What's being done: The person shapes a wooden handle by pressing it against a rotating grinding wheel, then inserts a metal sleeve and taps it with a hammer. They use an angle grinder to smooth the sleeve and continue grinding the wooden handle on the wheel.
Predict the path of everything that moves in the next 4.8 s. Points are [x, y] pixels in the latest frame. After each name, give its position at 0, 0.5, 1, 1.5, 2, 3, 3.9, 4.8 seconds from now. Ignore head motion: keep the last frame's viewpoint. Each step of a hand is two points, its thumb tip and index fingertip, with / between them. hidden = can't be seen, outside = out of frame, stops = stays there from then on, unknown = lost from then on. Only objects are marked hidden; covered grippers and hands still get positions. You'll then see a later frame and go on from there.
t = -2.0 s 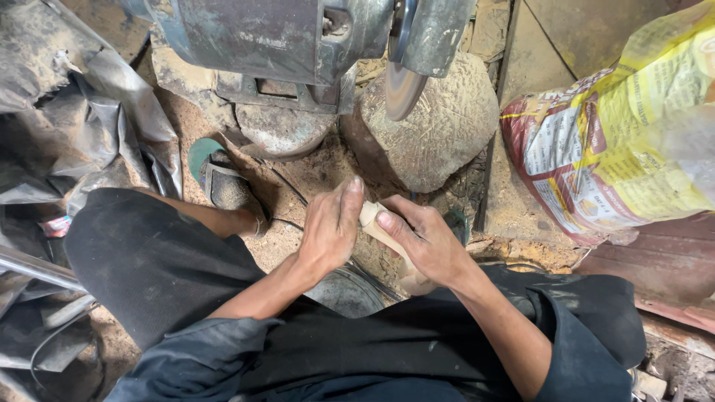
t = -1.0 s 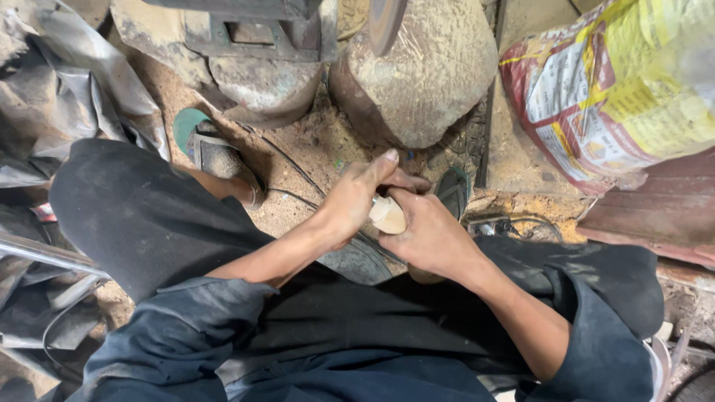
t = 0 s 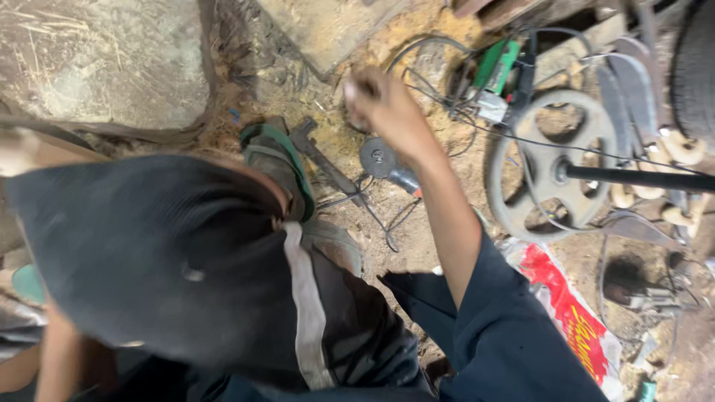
curved wooden handle: [28, 154] [173, 153] [187, 163] [154, 187] [154, 191] [161, 185] [157, 203] [148, 220]
shiny metal sleeve: [101, 132] [136, 122] [162, 134] [165, 171] [120, 160] [130, 169] [134, 200] [168, 184]
claw hammer: [324, 162] [314, 109] [299, 35] outside [139, 93] [16, 181] stops
left hand: [101, 161]/[69, 137] [209, 163]/[175, 136] [213, 171]/[184, 142] [181, 181]/[125, 175] [181, 178]/[141, 184] [191, 193]/[151, 180] [192, 195]/[151, 184] [166, 245]/[104, 216]
right hand: [342, 87]/[344, 90] [324, 204]/[336, 182] [348, 173]/[358, 154] [301, 7]/outside [168, 99]/[168, 85] [141, 197]/[98, 148] [151, 223]/[110, 183] [185, 204]/[139, 180]

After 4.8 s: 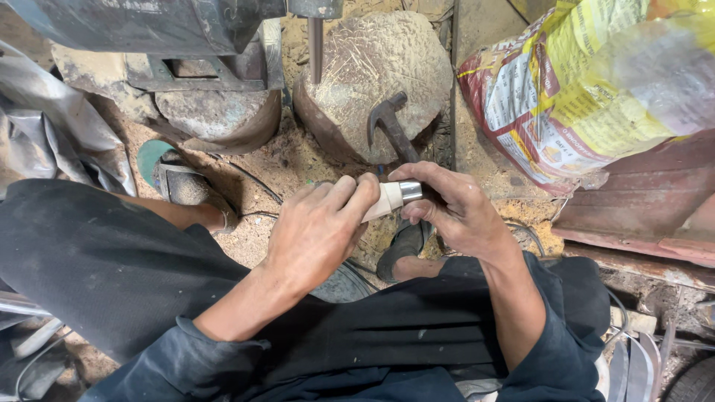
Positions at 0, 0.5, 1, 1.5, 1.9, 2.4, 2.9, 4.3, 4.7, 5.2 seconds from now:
curved wooden handle: [381, 201] [362, 193] [359, 195] [360, 213] [369, 167] [373, 129] [382, 121] [381, 127] [383, 130] [385, 133]
shiny metal sleeve: [410, 191] [385, 175] [378, 197] [360, 146] [380, 145] [377, 119] [389, 114] [385, 120] [384, 105] [382, 86]
claw hammer: [397, 134] [397, 134] [397, 134] [397, 134] [397, 134] [441, 121] [451, 100] [465, 109] [405, 120] [450, 164]
left hand: [363, 222]/[370, 179] [385, 212]/[375, 176] [379, 224]/[384, 179] [375, 178]/[363, 136] [392, 179]/[376, 142] [397, 138]/[384, 105] [397, 135]/[399, 115] [402, 134]/[394, 121] [388, 135]/[399, 112] [400, 139]/[385, 122]
right hand: [405, 210]/[397, 174] [412, 186]/[422, 120] [403, 204]/[402, 159] [354, 223]/[345, 219] [389, 194]/[389, 164] [425, 171]/[436, 154] [432, 143]/[450, 122] [443, 144]/[455, 126] [429, 166]/[421, 147] [430, 170]/[432, 169]

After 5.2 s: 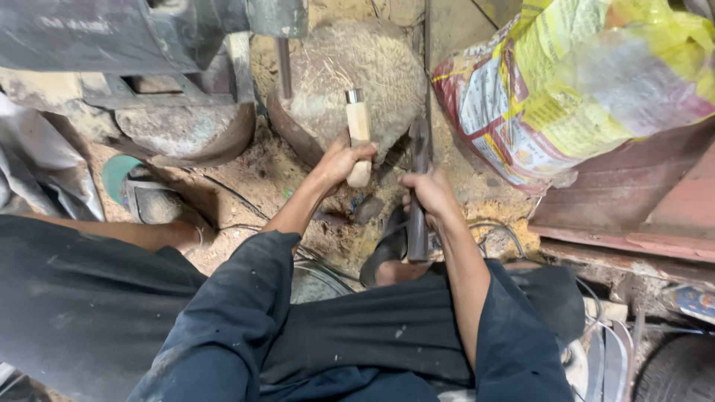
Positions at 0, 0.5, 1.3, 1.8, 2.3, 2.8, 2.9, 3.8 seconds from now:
curved wooden handle: [359, 143] [371, 155] [369, 127] [369, 133] [365, 123] [363, 145] [362, 137] [357, 124]
shiny metal sleeve: [354, 96] [362, 108] [375, 122] [376, 128] [370, 106] [364, 99] [365, 109] [357, 104]
claw hammer: [419, 179] [421, 190] [577, 108] [527, 121] [494, 157] [480, 173] [477, 172] [453, 163]
left hand: [373, 149]/[358, 131] [379, 166]/[381, 142] [382, 142]/[375, 107] [383, 145]/[381, 118] [387, 134]/[362, 99] [385, 137]/[368, 122] [387, 144]/[375, 124] [384, 135]/[360, 103]
right hand: [403, 179]/[406, 178] [398, 189]/[406, 187] [508, 142]/[534, 120] [480, 145]/[476, 149] [454, 151]/[449, 155] [449, 155]/[443, 171] [442, 158]/[436, 173] [444, 143]/[439, 161]

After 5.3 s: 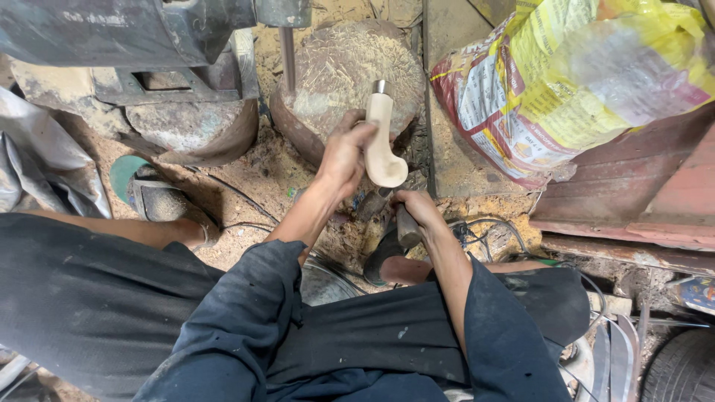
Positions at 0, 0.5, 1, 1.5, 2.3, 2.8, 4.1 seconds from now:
curved wooden handle: [381, 141] [375, 134] [385, 153] [367, 73] [369, 152] [372, 181] [310, 149]
shiny metal sleeve: [382, 87] [370, 91] [397, 107] [379, 52] [385, 105] [382, 126] [335, 140]
claw hammer: [407, 220] [406, 221] [386, 206] hidden hidden [310, 185] [310, 185]
orange and black angle grinder: hidden hidden hidden [475, 237] [533, 158] [569, 89] [385, 191]
left hand: [375, 121]/[375, 107] [355, 124]/[379, 114] [377, 132]/[389, 133] [366, 91]/[365, 85] [392, 162]/[373, 133] [401, 190]/[376, 145] [319, 151]/[314, 140]
right hand: [395, 196]/[390, 204] [393, 198]/[390, 206] [389, 193]/[386, 204] [483, 232]/[492, 213] [520, 181]/[531, 148] [563, 82]/[559, 57] [369, 203]/[389, 180]

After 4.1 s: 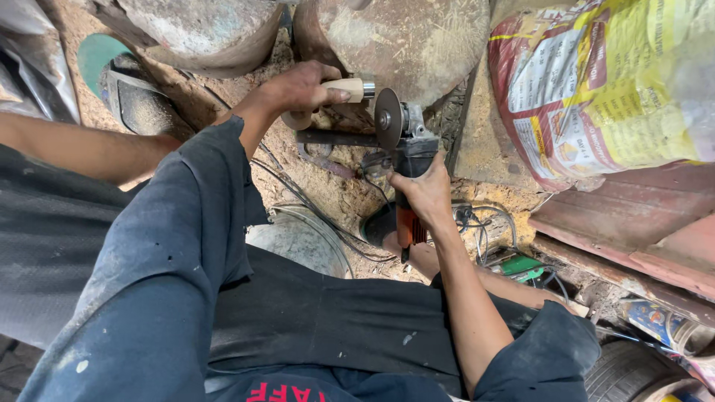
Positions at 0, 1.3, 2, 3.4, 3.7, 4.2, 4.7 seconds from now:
orange and black angle grinder: [411, 168] [401, 162] [402, 153] [399, 157] [402, 149] [407, 146] [399, 158]
left hand: [348, 98]/[341, 81] [348, 104]/[348, 86] [347, 105]/[347, 95] [337, 100]/[345, 92] [341, 101]/[350, 88] [344, 105]/[341, 92] [339, 103]/[339, 90]
right hand: [391, 176]/[417, 156] [382, 174]/[408, 156] [382, 166]/[409, 145] [381, 168]/[409, 151] [382, 165]/[409, 141] [386, 160]/[414, 141] [381, 171]/[408, 153]

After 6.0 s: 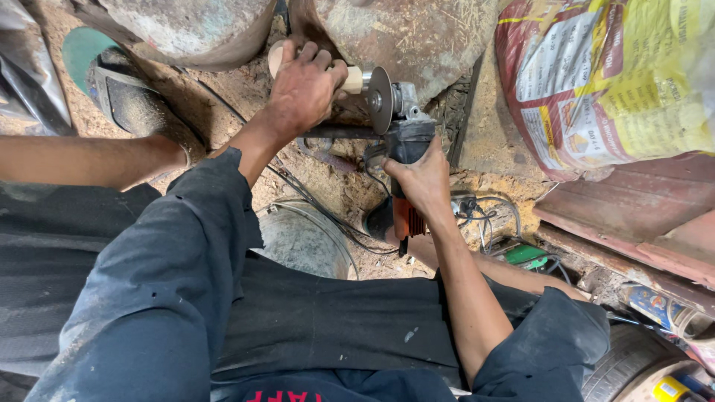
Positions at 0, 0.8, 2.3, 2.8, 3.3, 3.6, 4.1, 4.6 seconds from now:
curved wooden handle: [344, 78] [348, 76] [338, 77] [336, 79] [347, 74] [349, 73] [349, 74] [382, 136]
shiny metal sleeve: [366, 80] hidden hidden hidden [366, 73] [373, 81] [385, 93] [397, 107]
orange and black angle grinder: [408, 151] [406, 148] [405, 146] [405, 128] [406, 142] [405, 142] [409, 130] [456, 125]
left hand: [346, 94]/[338, 79] [336, 83]/[340, 72] [337, 75]/[352, 57] [328, 87]/[347, 60] [321, 76]/[339, 61] [327, 75]/[344, 58] [341, 86]/[346, 68] [396, 157]/[384, 119]
right hand: [386, 164]/[416, 140] [387, 164]/[414, 143] [385, 161]/[413, 137] [386, 145]/[413, 123] [385, 156]/[415, 135] [386, 158]/[414, 136] [390, 149]/[419, 127] [446, 118]/[441, 117]

